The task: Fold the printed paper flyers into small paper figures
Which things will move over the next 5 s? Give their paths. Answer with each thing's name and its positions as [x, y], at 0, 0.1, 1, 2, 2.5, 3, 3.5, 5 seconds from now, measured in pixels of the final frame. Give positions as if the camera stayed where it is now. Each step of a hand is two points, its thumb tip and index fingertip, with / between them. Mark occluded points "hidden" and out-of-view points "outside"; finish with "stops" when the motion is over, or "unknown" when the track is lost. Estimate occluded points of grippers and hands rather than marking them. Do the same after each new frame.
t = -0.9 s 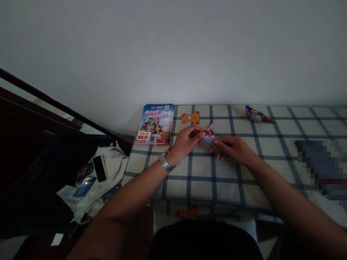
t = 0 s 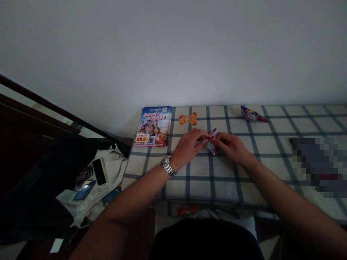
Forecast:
left hand: [207, 141]/[209, 138] [208, 141]/[210, 139] [208, 142]/[211, 141] [213, 145]/[209, 135] [210, 139]/[207, 128] [210, 139]/[207, 131] [210, 139]/[207, 130] [204, 139]/[212, 134]
right hand: [211, 141]/[216, 147] [211, 140]/[217, 148] [214, 135]/[214, 141] [211, 138]/[210, 137] [210, 141]/[206, 135] [208, 143]/[207, 137] [208, 143]/[207, 137] [215, 137]/[211, 136]

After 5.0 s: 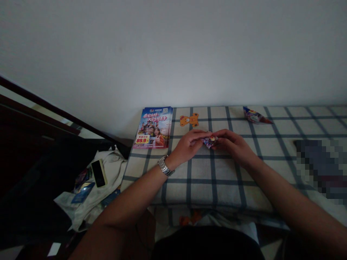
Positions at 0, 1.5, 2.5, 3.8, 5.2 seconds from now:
folded printed paper flyer: [209, 142] [210, 141] [209, 141] [209, 143] [210, 149]
left hand: [205, 140]/[213, 135] [210, 140]/[206, 139] [208, 138]/[206, 138] [208, 137]/[207, 141] [212, 144]/[209, 145]
right hand: [217, 138]/[213, 137] [208, 150]/[210, 145] [210, 145]/[210, 145] [211, 145]/[209, 146] [212, 145]/[212, 147]

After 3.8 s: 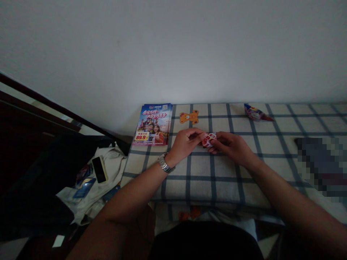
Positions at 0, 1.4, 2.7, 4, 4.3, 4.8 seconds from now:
left hand: [207, 134]/[207, 139] [212, 141]/[209, 142] [208, 137]/[208, 136] [205, 132]/[201, 140] [205, 133]/[204, 137] [208, 140]/[210, 136]
right hand: [211, 142]/[209, 143] [212, 142]/[211, 145] [213, 141]/[211, 145] [213, 139]/[211, 140] [214, 137]/[212, 139] [217, 135]/[212, 129]

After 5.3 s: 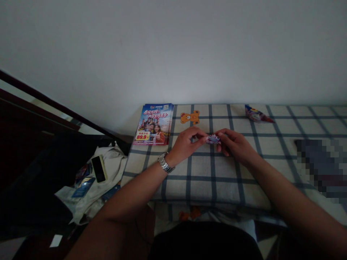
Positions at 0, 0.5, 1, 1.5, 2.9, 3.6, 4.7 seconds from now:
folded printed paper flyer: [213, 139] [210, 143] [209, 146] [209, 148] [212, 140] [211, 145] [209, 144]
right hand: [218, 133]/[214, 138] [213, 141]/[211, 141] [211, 144]/[211, 146] [211, 144]/[209, 148] [216, 137]/[215, 141] [214, 139]/[212, 140] [214, 142]/[214, 143]

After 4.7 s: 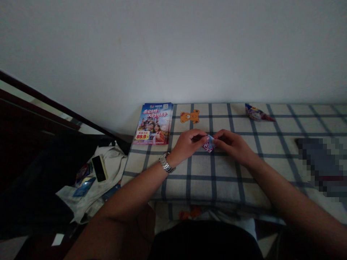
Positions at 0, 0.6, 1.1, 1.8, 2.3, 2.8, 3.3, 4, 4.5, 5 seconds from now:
left hand: [210, 139]/[208, 140] [211, 141]/[210, 140] [209, 140]/[208, 139] [210, 138]/[208, 139] [204, 133]/[203, 132] [202, 135]/[206, 134] [200, 138]/[204, 137] [203, 141]/[207, 139] [203, 140]/[204, 138] [205, 145]/[206, 137]
right hand: [214, 141]/[214, 142] [212, 142]/[213, 142] [213, 141]/[213, 140] [214, 139]/[215, 140] [218, 134]/[217, 131] [217, 136]/[216, 134] [219, 139]/[215, 138] [216, 142]/[212, 138] [216, 142]/[216, 139] [216, 141]/[217, 137]

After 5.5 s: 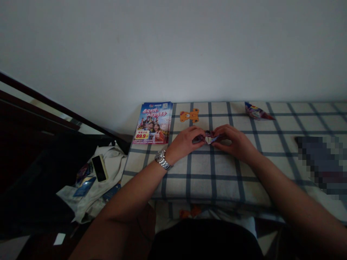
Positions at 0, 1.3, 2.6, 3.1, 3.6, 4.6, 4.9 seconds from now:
right hand: [214, 145]/[214, 138] [214, 142]/[216, 138] [212, 145]/[212, 137] [212, 144]/[211, 132] stops

